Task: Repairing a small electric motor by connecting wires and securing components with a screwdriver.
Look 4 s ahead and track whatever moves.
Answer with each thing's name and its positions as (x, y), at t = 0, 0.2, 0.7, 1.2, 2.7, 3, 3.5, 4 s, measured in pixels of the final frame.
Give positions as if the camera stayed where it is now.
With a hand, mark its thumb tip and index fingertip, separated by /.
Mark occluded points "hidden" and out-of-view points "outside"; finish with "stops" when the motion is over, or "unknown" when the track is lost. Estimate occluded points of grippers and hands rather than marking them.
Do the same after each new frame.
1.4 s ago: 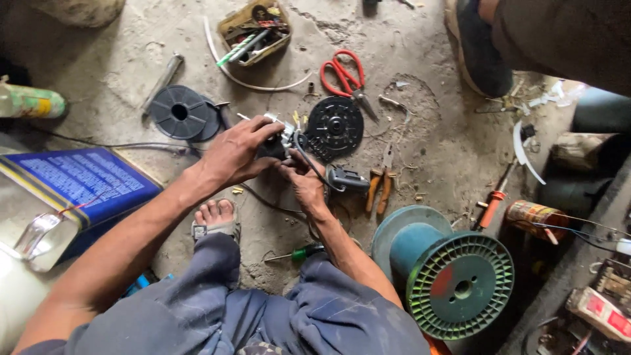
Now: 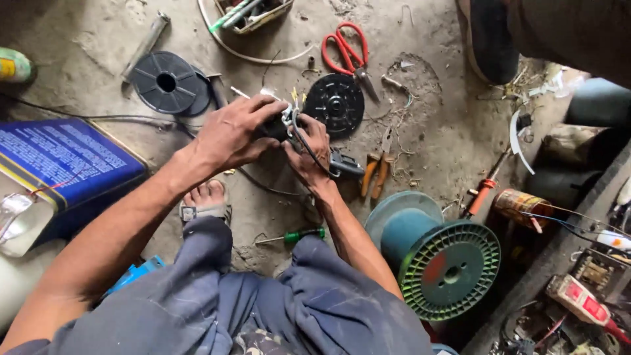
left hand: (276, 147)/(284, 108) (278, 143)/(284, 108) (283, 139)/(289, 115) (285, 136)/(286, 109) (289, 133)/(283, 112) (286, 131)/(288, 111) (285, 134)/(288, 113) (294, 149)/(273, 92)
right hand: (284, 145)/(291, 133) (285, 144)/(291, 135) (285, 144)/(292, 141) (289, 140)/(294, 134) (292, 144)/(296, 138) (290, 151)/(296, 145) (298, 143)/(296, 145) (304, 136)/(300, 138)

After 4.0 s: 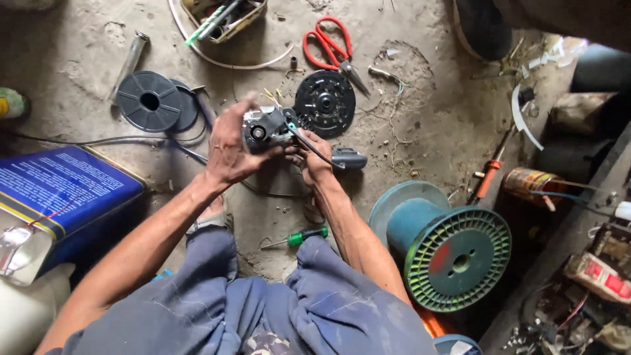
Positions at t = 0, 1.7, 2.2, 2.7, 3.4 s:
small electric motor with attached cable and connector: (266, 128) hidden (272, 125) (275, 128) (283, 128)
right hand: (299, 132)/(296, 133) (526, 342)/(527, 343) (461, 258)/(471, 250) (301, 171)/(299, 164) (310, 140)/(312, 133)

